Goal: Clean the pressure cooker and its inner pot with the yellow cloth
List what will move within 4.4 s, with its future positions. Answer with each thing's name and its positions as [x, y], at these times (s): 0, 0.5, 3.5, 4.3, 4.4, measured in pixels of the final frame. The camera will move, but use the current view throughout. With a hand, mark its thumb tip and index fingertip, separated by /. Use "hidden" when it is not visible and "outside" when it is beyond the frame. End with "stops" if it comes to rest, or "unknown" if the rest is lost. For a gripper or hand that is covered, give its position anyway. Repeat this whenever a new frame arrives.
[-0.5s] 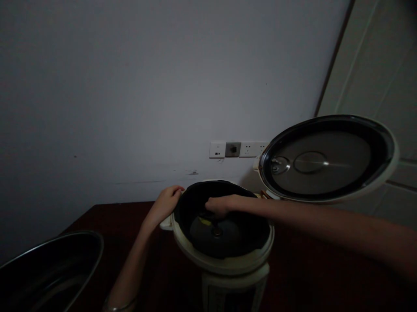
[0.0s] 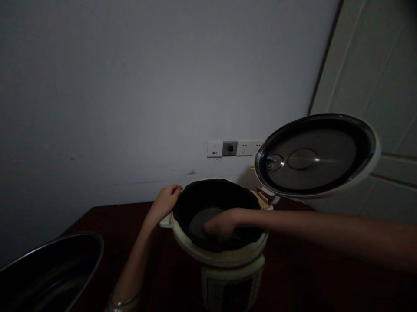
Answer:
yellow cloth with dark backing: [199, 219] [191, 221] [224, 233] [189, 222] [203, 233]
right hand: [221, 243]/[221, 245] [198, 221]/[194, 216] [231, 241]/[222, 243] [196, 227]/[189, 223] [214, 238]/[205, 237]

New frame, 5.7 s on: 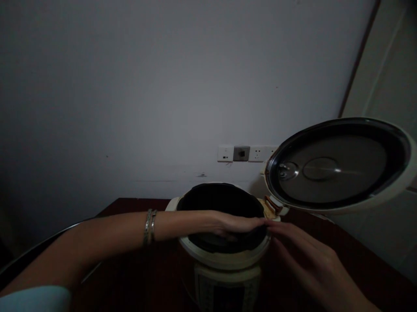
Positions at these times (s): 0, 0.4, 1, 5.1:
yellow cloth with dark backing: hidden [249, 249] [205, 198] [241, 234]
left hand: [267, 221]/[274, 242] [241, 244]/[240, 255] [195, 208]/[199, 210] [259, 215]/[260, 235]
right hand: [277, 244]/[266, 229] [276, 242]/[265, 226] [272, 247]/[261, 232] [286, 258]/[268, 253]

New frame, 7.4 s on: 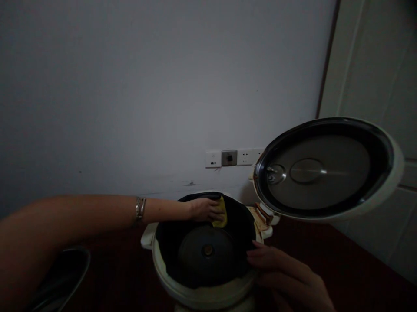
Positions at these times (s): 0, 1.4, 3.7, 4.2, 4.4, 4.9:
yellow cloth with dark backing: [220, 212] hidden [242, 210] [230, 211] [226, 212] [217, 213]
right hand: [278, 285]/[258, 281] [280, 291]/[262, 285] [282, 292]/[263, 292] stops

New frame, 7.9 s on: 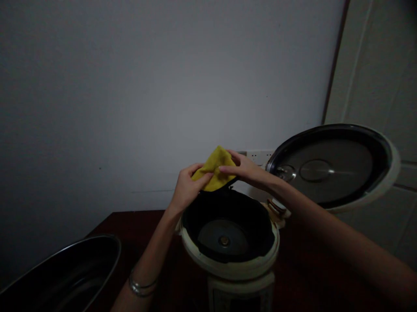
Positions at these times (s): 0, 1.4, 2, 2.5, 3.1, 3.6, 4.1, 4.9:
yellow cloth with dark backing: [216, 170] [223, 182] [203, 188] [189, 202] [186, 234] [256, 256] [236, 183] [264, 234]
left hand: [214, 174]/[213, 170] [181, 201]/[186, 205] [182, 205]/[187, 203] [181, 206]/[185, 201] [179, 205]/[182, 199] stops
right hand: [220, 168]/[215, 155] [230, 188]/[224, 187] [213, 191]/[209, 189] [196, 203]/[190, 203] [199, 234]/[187, 238] [275, 255]/[249, 252] [251, 190]/[233, 180] [287, 250]/[267, 238]

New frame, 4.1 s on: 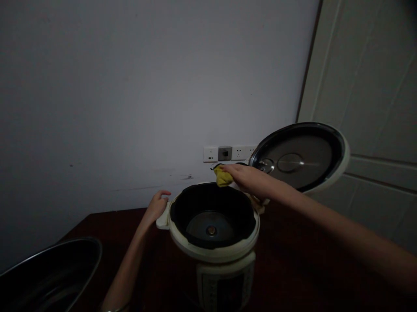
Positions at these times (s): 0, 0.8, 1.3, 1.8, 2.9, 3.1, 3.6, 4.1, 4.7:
yellow cloth with dark backing: [223, 176] [247, 220] [222, 264] [245, 206] [192, 182] [184, 186] [163, 220] [166, 205] [141, 221]
left hand: [166, 200]/[170, 194] [167, 199]/[170, 194] [165, 199]/[170, 196] [189, 179]/[189, 174] [188, 189]/[192, 189] [178, 197]/[183, 198] [153, 238]/[163, 235] [158, 214]/[170, 204] [137, 217]/[148, 211]
right hand: [236, 182]/[220, 174] [266, 232]/[250, 224] [234, 280]/[210, 254] [250, 195]/[239, 193] [253, 234]/[256, 219] [250, 240]/[259, 227] [248, 244]/[255, 228] stops

